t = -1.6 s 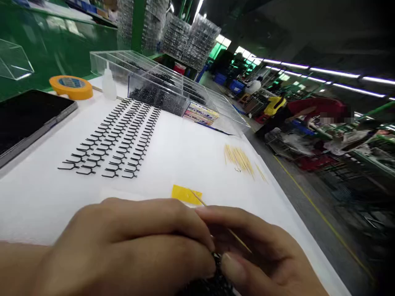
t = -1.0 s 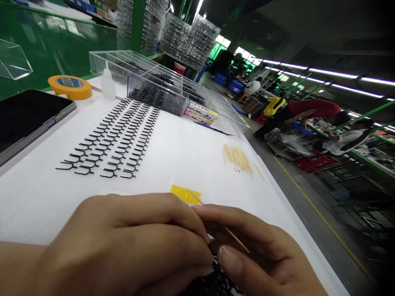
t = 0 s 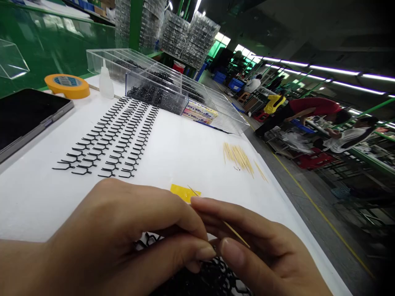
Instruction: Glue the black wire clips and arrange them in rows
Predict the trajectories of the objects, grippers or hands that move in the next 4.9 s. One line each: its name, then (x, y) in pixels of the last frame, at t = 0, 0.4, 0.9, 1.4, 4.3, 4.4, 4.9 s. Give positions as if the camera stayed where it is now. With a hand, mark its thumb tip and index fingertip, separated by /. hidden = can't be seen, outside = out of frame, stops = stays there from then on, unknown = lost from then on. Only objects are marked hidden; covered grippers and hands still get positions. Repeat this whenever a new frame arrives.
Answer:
wooden toothpick: (220, 218) (219, 222) (217, 219) (215, 222) (229, 227) (228, 227) (229, 234)
black forked wire clip: (216, 245) (211, 242) (211, 241) (208, 244) (214, 247) stops
left hand: (193, 240)/(201, 258) (195, 231)/(198, 256) (198, 227)/(195, 252) (197, 234)/(195, 260) (203, 239)/(201, 261) (201, 238)/(200, 260) (202, 249)/(198, 263)
right hand: (212, 235)/(205, 201) (207, 239)/(203, 206) (199, 227)/(185, 185) (207, 245)/(196, 209) (208, 250)/(211, 215) (205, 249)/(210, 213) unknown

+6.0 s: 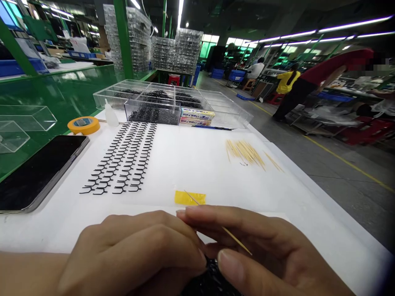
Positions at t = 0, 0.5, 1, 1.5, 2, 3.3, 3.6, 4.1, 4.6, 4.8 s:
wooden toothpick: (219, 223) (216, 225) (211, 227) (212, 222) (214, 218) (202, 227) (221, 204) (224, 184) (217, 189) (216, 189)
black forked wire clip: (209, 262) (208, 264) (206, 261) (205, 250) (205, 253) (199, 245) (197, 245) (201, 235) (192, 224) (192, 228)
right hand: (210, 250)/(196, 211) (212, 256)/(190, 214) (209, 255)/(188, 215) unknown

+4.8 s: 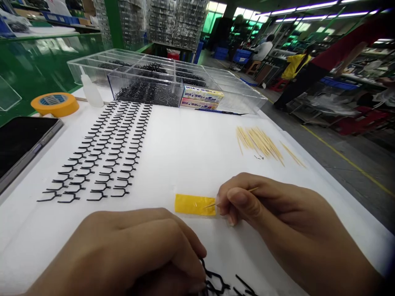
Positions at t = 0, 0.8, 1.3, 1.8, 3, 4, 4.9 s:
wooden toothpick: (233, 197) (232, 245) (237, 203) (238, 200) (232, 236) (238, 200) (241, 235)
black forked wire clip: (203, 268) (200, 259) stops
left hand: (195, 264)/(211, 295) (182, 260)/(188, 276) (192, 268)/(192, 279) (189, 265)/(190, 277) (191, 265)/(188, 276) (183, 262)/(190, 277) (176, 265)/(191, 276)
right hand: (224, 185)/(228, 217) (255, 218)/(234, 250) (236, 183)/(235, 217) (226, 178)/(225, 212) (252, 210)/(238, 247) (226, 187)/(236, 218) unknown

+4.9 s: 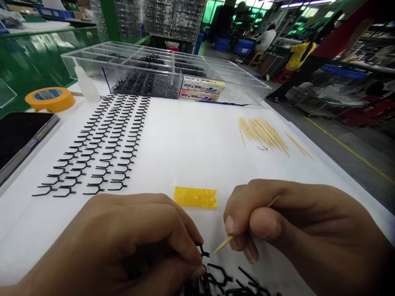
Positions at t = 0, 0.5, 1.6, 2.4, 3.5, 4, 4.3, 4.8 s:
wooden toothpick: hidden hidden (286, 188) (289, 210) (254, 206) (247, 201) (250, 207) (252, 209)
black forked wire clip: (201, 251) (201, 251) (201, 213) hidden hidden hidden hidden hidden
left hand: (176, 257)/(191, 268) (181, 257)/(192, 270) (196, 206)/(204, 206) (157, 88)/(155, 87) (159, 101)/(157, 97) (162, 101)/(160, 99) (165, 101)/(162, 100) (146, 82)/(147, 79)

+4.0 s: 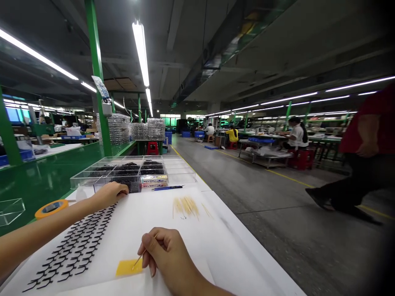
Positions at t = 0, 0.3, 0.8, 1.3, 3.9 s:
wooden toothpick: (144, 252) (142, 254) (142, 255) (143, 247) (149, 241)
left hand: (128, 194)/(128, 192) (129, 195)/(128, 193) (115, 190)/(117, 187) outside outside
right hand: (140, 228)/(140, 252) (139, 229)/(140, 254) (141, 228)/(141, 252) (139, 231)/(141, 250) (145, 229)/(147, 246)

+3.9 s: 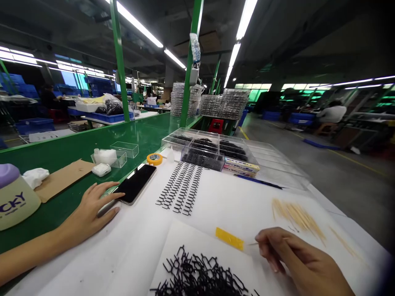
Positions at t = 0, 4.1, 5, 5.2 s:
wooden toothpick: (265, 242) hidden (253, 250) (252, 249)
left hand: (118, 208)/(122, 194) (235, 252)/(241, 260) (239, 261)/(245, 264) (236, 265)/(243, 268)

